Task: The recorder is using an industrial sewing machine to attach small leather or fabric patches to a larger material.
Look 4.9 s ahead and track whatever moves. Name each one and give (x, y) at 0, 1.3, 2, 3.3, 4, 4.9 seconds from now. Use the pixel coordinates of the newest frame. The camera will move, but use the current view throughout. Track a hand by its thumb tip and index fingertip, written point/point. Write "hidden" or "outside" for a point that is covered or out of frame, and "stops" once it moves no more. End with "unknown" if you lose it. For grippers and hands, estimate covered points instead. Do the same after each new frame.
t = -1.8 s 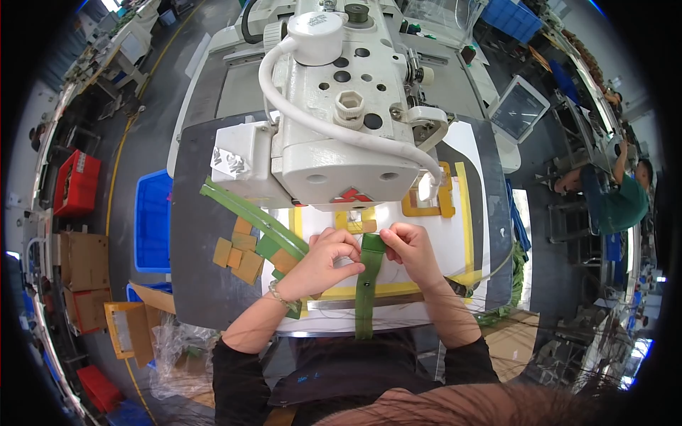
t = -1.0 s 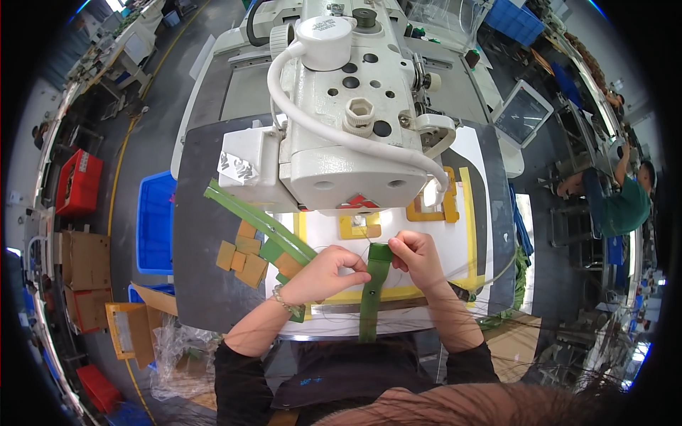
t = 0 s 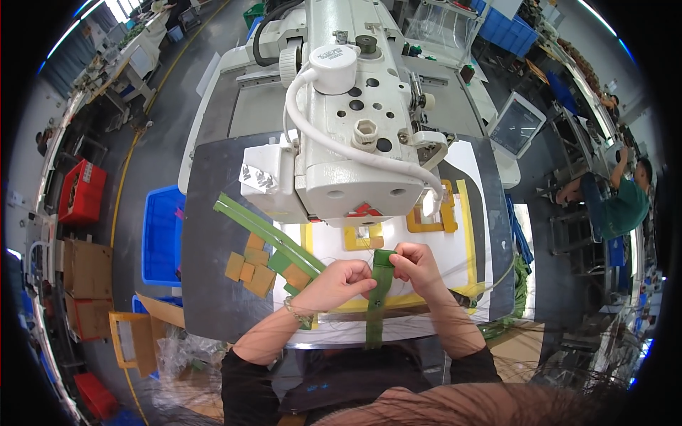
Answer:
green zipper with end tab: (377, 297) (234, 215) (232, 223) (238, 223) (325, 312) (321, 306)
left hand: (375, 283)/(368, 288) (206, 203)/(201, 197) (236, 223)/(224, 209) (202, 233)/(197, 228) (328, 373)/(327, 347) (322, 369)/(327, 348)
right hand: (391, 254)/(395, 269) (378, 260)/(368, 264) (377, 262)/(367, 266) (377, 257)/(369, 261) (327, 276)/(311, 267) (325, 270)/(313, 243)

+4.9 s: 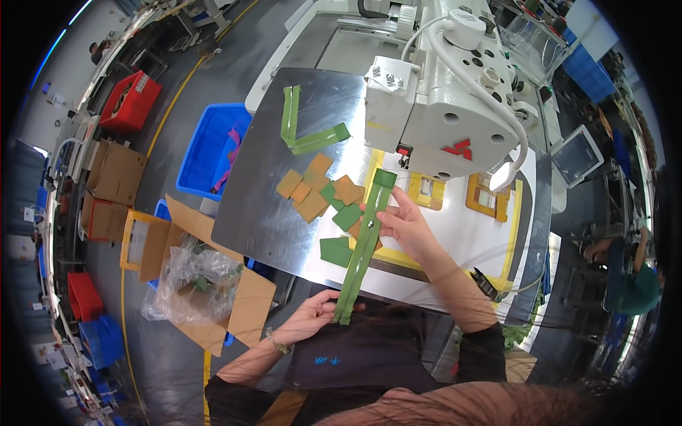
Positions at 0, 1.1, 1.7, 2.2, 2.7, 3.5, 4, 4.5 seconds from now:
green zipper with end tab: (362, 249) (310, 209) (298, 149) (307, 144) stops
small green patch with tan backing: (347, 191) (347, 191) (347, 191) (347, 191) (349, 192) (418, 253) (426, 229) (427, 225)
left hand: (337, 315)/(349, 296) (240, 227)/(242, 224) (224, 133)/(226, 135) (268, 144)/(271, 118) (338, 202)/(353, 186) (399, 255)/(411, 248) (414, 233)/(410, 227) (419, 226)/(413, 222)
right hand: (380, 214)/(375, 186) (359, 202)/(361, 166) (377, 193)/(372, 167) (405, 248)/(384, 228) (433, 254)/(419, 234) (416, 245)/(415, 247) (417, 244)/(419, 228) (418, 236)/(420, 228)

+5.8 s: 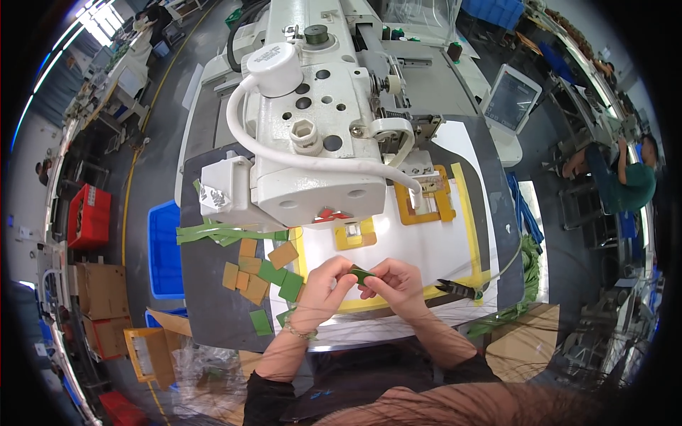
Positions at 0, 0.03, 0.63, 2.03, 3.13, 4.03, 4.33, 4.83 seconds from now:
small green patch with tan backing: (361, 275) (361, 275) (361, 271) (356, 271) (353, 229) stops
left hand: (357, 273)/(348, 277) (356, 273)/(347, 278) (362, 275)/(349, 282) (349, 266)/(348, 278) (359, 266)/(353, 252) (359, 264)/(353, 236) stops
right hand: (367, 280)/(364, 278) (367, 280)/(364, 278) (368, 277)/(365, 274) (361, 273)/(362, 282) (354, 221)/(360, 230) (362, 228)/(371, 232) (381, 241)/(365, 230) (384, 245)/(365, 231)

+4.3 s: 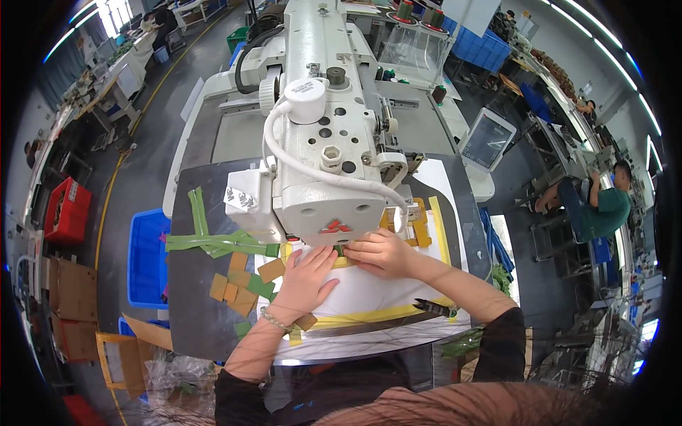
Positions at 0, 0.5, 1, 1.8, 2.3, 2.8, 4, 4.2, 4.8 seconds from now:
plain green zipper: hidden hidden hidden hidden hidden (492, 327) (441, 262) (422, 267) (398, 241)
left hand: (336, 282)/(334, 254) (334, 286)/(334, 256) (333, 287)/(334, 257) (316, 281)/(319, 255) (304, 282)/(314, 262) (317, 290)/(328, 271) (414, 293)/(415, 260) (379, 281)/(384, 261) (360, 300)/(362, 286)
right hand: (363, 263)/(350, 252) (366, 267)/(349, 253) (361, 265)/(346, 255) (533, 296)/(535, 288) (457, 333)/(458, 326) (507, 324)/(509, 324) (429, 275)/(432, 272) (414, 269)/(421, 268) (397, 229)/(403, 237)

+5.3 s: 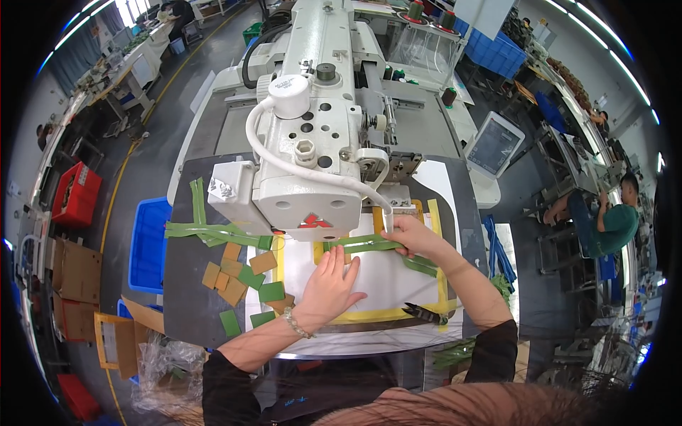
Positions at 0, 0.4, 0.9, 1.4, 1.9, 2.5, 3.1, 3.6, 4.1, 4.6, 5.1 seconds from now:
plain green zipper: (388, 243) (389, 245) (385, 242) (391, 242) (402, 244) (418, 250) (423, 250) (428, 249) stops
left hand: (364, 295)/(356, 258) (368, 297)/(357, 257) (368, 301)/(360, 259) (354, 308)/(354, 293) (351, 307)/(347, 279) stops
right hand: (381, 235)/(387, 241) (435, 253)/(438, 236) (406, 237)/(406, 218) (366, 229)/(359, 212) (372, 259)/(360, 250) (376, 266)/(364, 257) stops

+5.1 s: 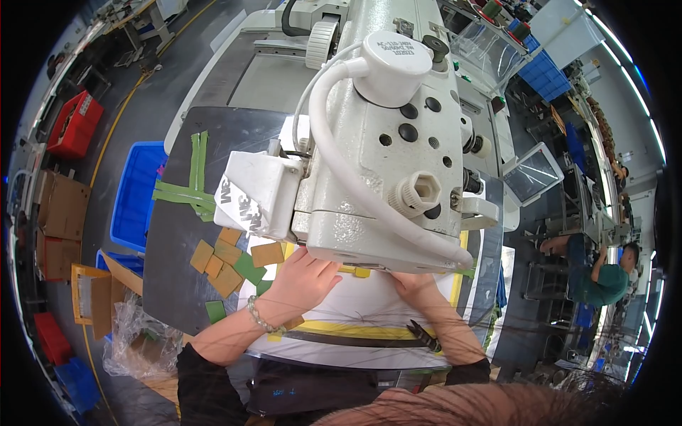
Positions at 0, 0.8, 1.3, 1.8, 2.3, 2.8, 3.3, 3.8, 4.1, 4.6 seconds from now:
plain green zipper: (454, 271) (455, 269) (457, 269) (454, 268) (441, 266) (447, 268) (446, 268) (441, 267) (448, 269) (430, 263)
left hand: (337, 284)/(337, 266) (329, 272)/(327, 269) (330, 270)/(332, 266) (328, 269)/(333, 262) (328, 272)/(322, 256) (326, 271)/(327, 261) (321, 268)/(330, 260) (322, 267)/(333, 255) stops
right hand: (393, 274)/(385, 264) (394, 272)/(385, 261) (378, 276)/(370, 266) (371, 271)/(357, 260) (368, 274)/(360, 264) (364, 276)/(359, 267) (359, 278)/(358, 266) (370, 277)/(364, 263) stops

